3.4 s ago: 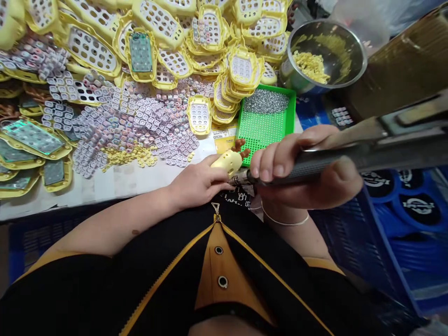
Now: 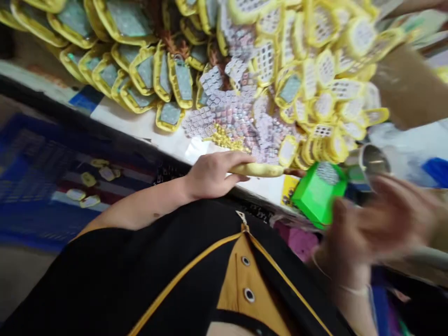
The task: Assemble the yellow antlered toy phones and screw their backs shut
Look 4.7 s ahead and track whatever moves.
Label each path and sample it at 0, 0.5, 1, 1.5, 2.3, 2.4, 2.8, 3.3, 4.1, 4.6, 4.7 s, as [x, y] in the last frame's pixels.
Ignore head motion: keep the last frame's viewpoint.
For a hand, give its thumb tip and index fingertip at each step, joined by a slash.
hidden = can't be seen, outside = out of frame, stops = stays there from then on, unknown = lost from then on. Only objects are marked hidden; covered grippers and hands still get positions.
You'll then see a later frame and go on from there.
yellow antlered toy phone: [256, 170] [236, 165] [223, 138] [215, 150] [210, 148] [207, 148] [136, 156] [124, 218] hidden hidden hidden
left hand: [248, 177]/[258, 163] [230, 173]/[228, 157] [218, 135]/[223, 141] [205, 126]/[218, 133] [194, 117]/[216, 128] [192, 116]/[212, 127] [122, 140]/[139, 143] [118, 202]/[121, 203] [128, 124]/[119, 114] [186, 84]/[194, 94] [178, 77]/[187, 85]

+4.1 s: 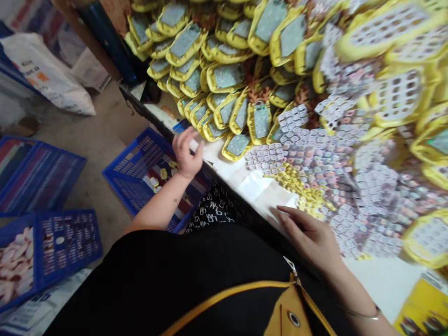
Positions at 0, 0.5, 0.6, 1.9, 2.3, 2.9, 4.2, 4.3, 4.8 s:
yellow antlered phone back with circuit board: hidden hidden hidden [378, 227] [378, 232] [379, 246] [390, 237] [390, 238] [415, 262]
yellow phone front shell with keypad: [428, 240] [428, 240] [428, 240] outside [392, 224] [384, 250] [371, 236] [372, 238] [380, 254]
left hand: [200, 145]/[197, 137] [260, 119]/[266, 126] [254, 113]/[261, 118] [417, 209]/[400, 195] [423, 212]/[399, 209] [439, 226]/[403, 225] outside/[426, 228] outside/[430, 227] outside/[423, 233]
right hand: [280, 215]/[274, 211] [284, 215]/[269, 209] [285, 216]/[269, 208] outside/[418, 255] [412, 276]/[377, 254] outside/[379, 231] [383, 264]/[369, 212] [381, 264]/[368, 213] [435, 298]/[360, 230]

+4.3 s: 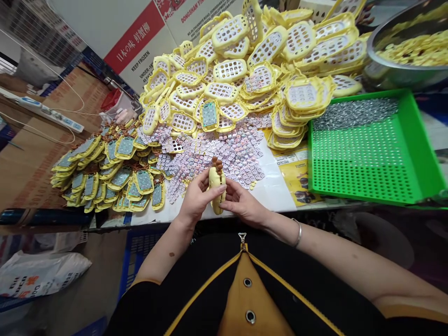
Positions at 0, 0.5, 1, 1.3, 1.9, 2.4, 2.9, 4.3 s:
yellow antlered phone back with circuit board: [215, 189] [221, 193] [221, 187] [219, 185] [222, 195] [219, 189] [220, 189] [241, 193]
left hand: [228, 187]/[221, 170] [216, 183]/[219, 176] [218, 185]/[215, 173] [213, 183]/[212, 172] [242, 205]/[234, 196] [221, 190]/[215, 175] [201, 183]/[204, 177] [237, 196]/[242, 187]
right hand: [218, 206]/[216, 180] [224, 205]/[214, 194] [226, 195]/[222, 182] [223, 196]/[221, 183] [225, 184]/[225, 191] [225, 194]/[219, 181] [224, 206]/[221, 181] [238, 194]/[241, 192]

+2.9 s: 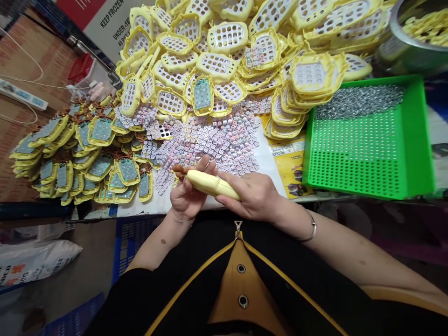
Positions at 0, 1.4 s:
yellow antlered phone back with circuit board: [212, 185] [234, 187]
left hand: [191, 180]/[195, 171] [230, 190]/[236, 181]
right hand: [216, 202]/[213, 174] [231, 189]/[234, 186]

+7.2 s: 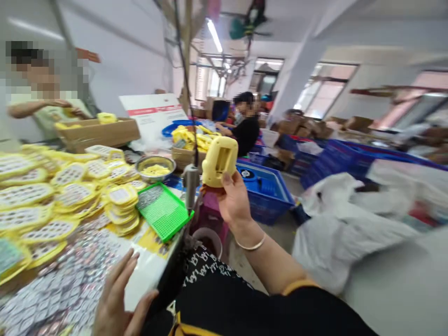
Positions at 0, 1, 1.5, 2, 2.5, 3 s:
yellow antlered phone back with circuit board: [220, 161] outside outside outside outside [152, 269]
yellow phone front shell with keypad: [214, 161] outside outside outside outside hidden
left hand: [146, 282]/[136, 259] outside outside outside outside [149, 257]/[151, 254]
right hand: [220, 176]/[214, 163] outside outside outside outside unknown

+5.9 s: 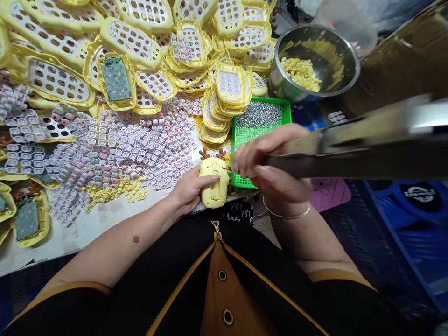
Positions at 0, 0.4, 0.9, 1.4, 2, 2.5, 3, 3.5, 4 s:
grey electric screwdriver: [343, 157] [347, 107] [342, 106] [333, 161] [295, 164] [335, 162] [340, 113] [342, 109] [353, 218]
yellow antlered phone back with circuit board: [214, 182] [214, 180] [215, 181] [214, 188] [212, 191] [212, 181] [213, 176] stops
left hand: [224, 176]/[222, 166] [225, 176]/[222, 165] [225, 176]/[225, 167] [225, 182]/[224, 174] [225, 187]/[222, 180] [220, 175]/[218, 165] [217, 166]/[213, 156] [220, 174]/[211, 158] [220, 176]/[210, 153]
right hand: [268, 167]/[255, 143] [276, 132]/[276, 114] [259, 135]/[263, 117] [290, 168]/[300, 152] [220, 187]/[227, 175] [281, 173]/[288, 152] [266, 136]/[273, 120] [268, 137]/[271, 122] [289, 222]/[297, 205]

